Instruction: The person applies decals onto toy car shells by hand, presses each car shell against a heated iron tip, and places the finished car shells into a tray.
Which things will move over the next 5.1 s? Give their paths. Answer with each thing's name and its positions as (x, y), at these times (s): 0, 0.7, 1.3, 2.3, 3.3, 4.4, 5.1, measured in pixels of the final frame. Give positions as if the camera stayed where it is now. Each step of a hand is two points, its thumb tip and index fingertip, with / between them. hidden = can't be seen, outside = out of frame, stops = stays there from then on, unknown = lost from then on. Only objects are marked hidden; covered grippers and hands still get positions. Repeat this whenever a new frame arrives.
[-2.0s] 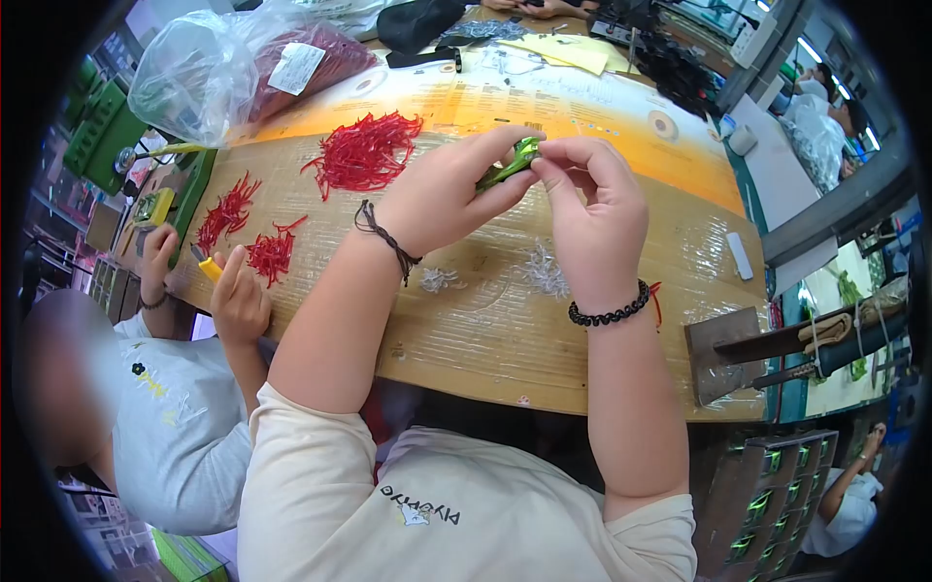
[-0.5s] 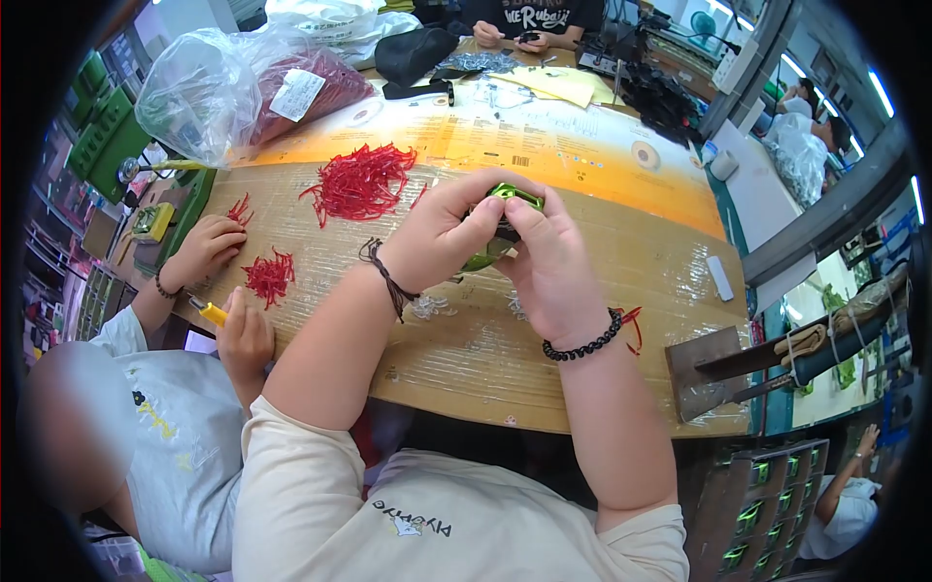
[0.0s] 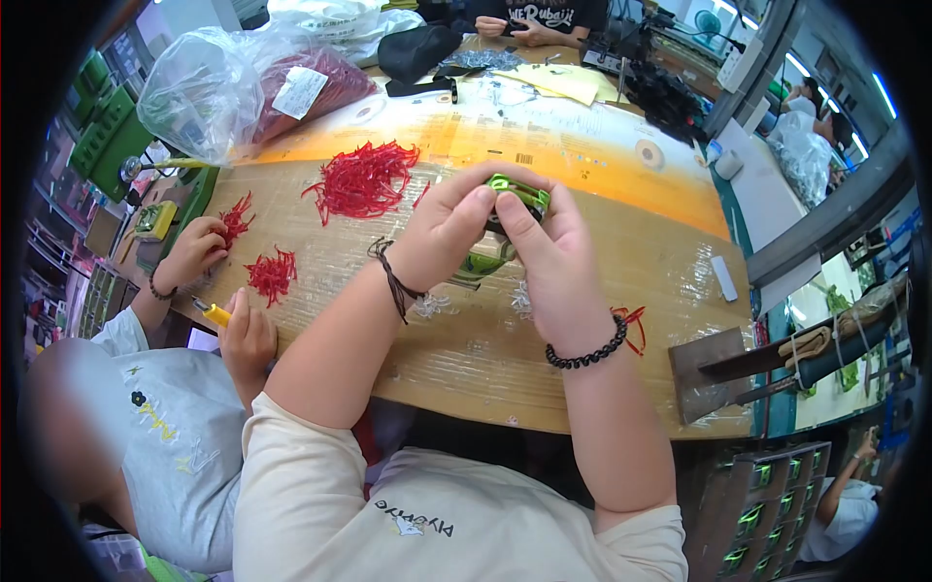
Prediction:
green toy car shell: (502, 226) (476, 208) (476, 209) (487, 222) stops
left hand: (492, 189)/(532, 183) (462, 153)/(509, 154) (462, 155)/(508, 152) (480, 165)/(517, 170) (485, 170)/(518, 176) (488, 172)/(519, 178) (481, 165)/(513, 169)
right hand: (506, 197)/(509, 182) (528, 294)/(533, 287) (532, 286)/(535, 280) (554, 190)/(551, 181) (545, 197)/(545, 194) (547, 201)/(552, 191) (534, 204)/(542, 195)

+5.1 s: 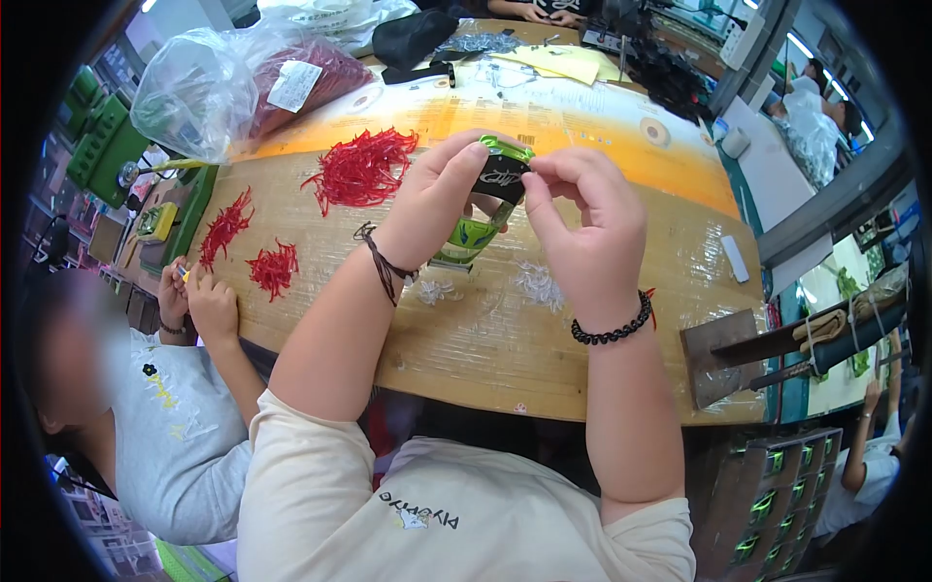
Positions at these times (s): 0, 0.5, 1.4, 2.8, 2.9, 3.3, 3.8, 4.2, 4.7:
green toy car shell: (486, 201) (490, 200) (487, 201) (487, 178) (486, 177) (503, 184) (507, 180) (548, 300) (693, 455)
left hand: (477, 143)/(511, 147) (482, 146)/(516, 149) (460, 161)/(504, 151) (452, 155)/(486, 118) (448, 154)/(482, 113) (487, 172)/(517, 115) (500, 183)/(524, 114) (506, 272)/(599, 221) (542, 241)/(582, 233)
right hand: (534, 181)/(541, 172) (537, 180)/(539, 165) (512, 208)/(523, 171) (485, 235)/(463, 162) (480, 231)/(460, 161) (487, 229)/(486, 162) (483, 227)/(501, 156) (518, 331)/(631, 294) (725, 465)/(731, 422)

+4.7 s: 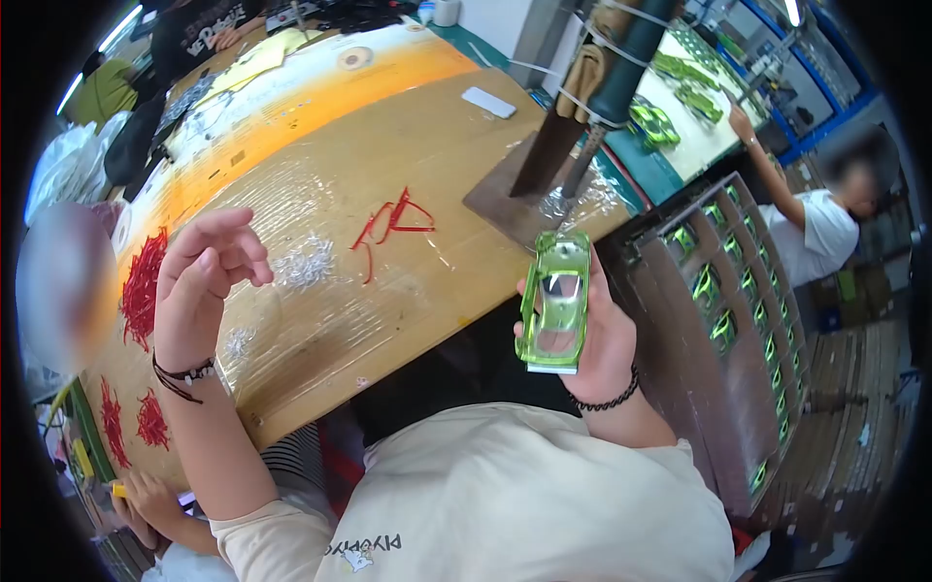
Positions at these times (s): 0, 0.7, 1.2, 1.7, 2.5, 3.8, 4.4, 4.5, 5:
green toy car shell: (556, 301) (574, 270) (579, 264) (576, 266) (560, 270) (550, 270) (543, 265) (545, 267) (708, 317)
left hand: (203, 252)/(248, 210) (223, 260)/(257, 216) (218, 263)/(254, 215) (221, 269)/(253, 217) (225, 274)/(259, 220) (232, 281)/(264, 228) (237, 274)/(265, 227) (232, 266)/(261, 223) (242, 270)/(270, 227)
right hand: (596, 287)/(575, 242) (631, 240)/(594, 213) (633, 234)/(593, 207) (638, 232)/(598, 207) (616, 232)/(570, 204) (606, 222)/(560, 200) (609, 230)/(567, 204) (613, 238)/(579, 209) (726, 326)/(778, 294)

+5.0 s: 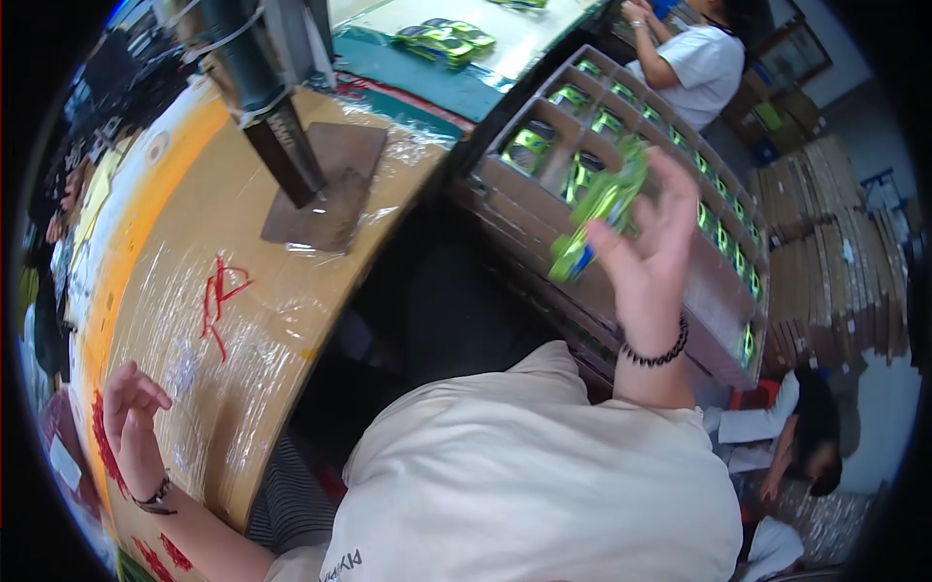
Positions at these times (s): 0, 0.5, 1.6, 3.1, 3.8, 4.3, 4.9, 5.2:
green toy car shell: (603, 208) (669, 229) (662, 250) stops
green toy car shell: (748, 343) (748, 343) (749, 345) (75, 402) (96, 399) (86, 375) (100, 370) (105, 368)
left hand: (131, 412)/(135, 363) (131, 401)/(136, 356) (135, 388)/(138, 350) (60, 422)/(61, 389) (65, 417)/(74, 410) (100, 390)/(50, 384) (113, 391)/(64, 369) (119, 391)/(67, 364)
right hand: (590, 226)/(651, 155) (663, 240)/(680, 211) (750, 325)/(759, 325) (75, 444)/(66, 431) (174, 445)/(175, 439) (70, 404)/(66, 401) (63, 379)/(61, 367) (70, 369)/(67, 363)

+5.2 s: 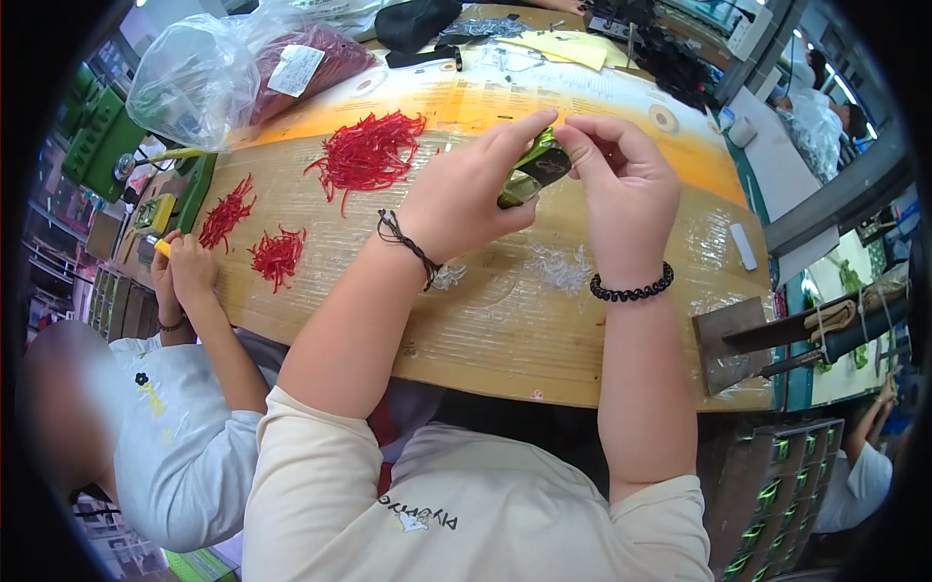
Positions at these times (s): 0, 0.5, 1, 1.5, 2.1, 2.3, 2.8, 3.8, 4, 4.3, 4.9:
green toy car shell: (533, 167) (529, 160) (535, 166) (533, 169) (532, 173) (522, 175) (493, 197) (496, 195) (493, 191) (510, 189) (518, 206)
left hand: (530, 201)/(548, 114) (528, 200)/(532, 103) (545, 209)/(551, 107) (536, 205)/(551, 117) (528, 203)/(540, 120) (513, 201)/(523, 126) (519, 179)/(519, 119) (511, 202)/(513, 132) (500, 193)/(513, 128) (508, 197)/(533, 128) (521, 208)/(545, 131)
right hand: (567, 134)/(570, 126) (572, 134)/(567, 121) (599, 128)/(599, 110) (571, 137)/(573, 128) (557, 142)/(557, 134) (562, 152)/(558, 137) (550, 150)/(535, 147) (526, 141)/(517, 151) (503, 172)/(506, 177) (524, 172)/(524, 159) (541, 169)/(554, 151)

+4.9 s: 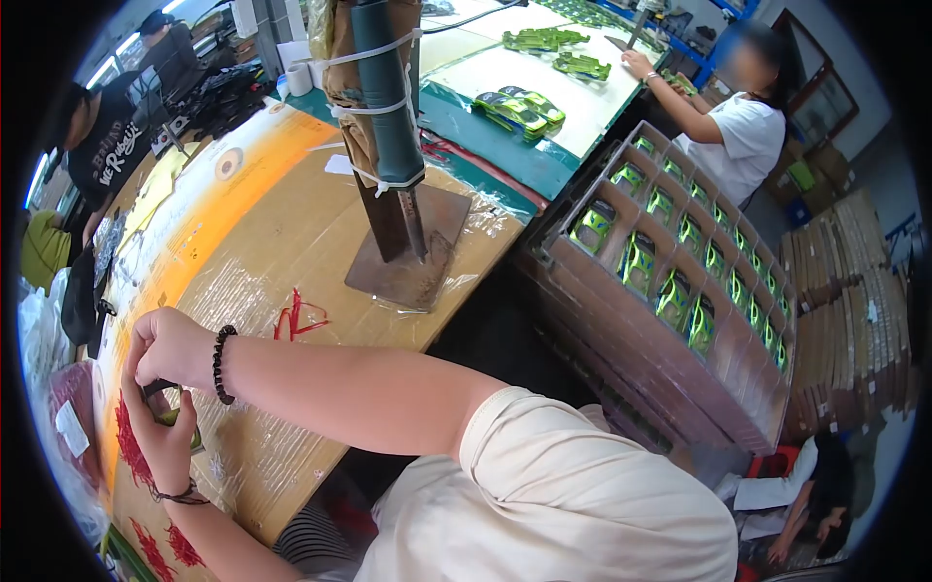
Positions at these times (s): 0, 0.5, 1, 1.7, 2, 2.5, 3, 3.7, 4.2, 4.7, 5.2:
green toy car shell: (167, 407) (156, 388) (154, 380) (154, 378) (154, 379) (155, 381) (142, 380) (144, 373) (152, 379) (163, 386) (141, 387)
left hand: (178, 396)/(133, 347) (176, 399)/(129, 354) (181, 399)/(130, 357) (182, 399)/(130, 363) (182, 399)/(129, 363) (181, 399)/(131, 363) (167, 397)/(121, 353) (164, 399)/(126, 354) (173, 400)/(136, 358) (179, 403)/(143, 360) (171, 400)/(124, 368)
right hand: (145, 381)/(135, 367) (143, 320)/(143, 339) (127, 326)/(122, 321) (125, 341)/(122, 336) (126, 334)/(123, 329) (130, 315)/(131, 315) (138, 351)/(126, 336) (141, 347)/(124, 336) (145, 350)/(132, 344) (159, 351)/(160, 347) (120, 345)/(127, 349)

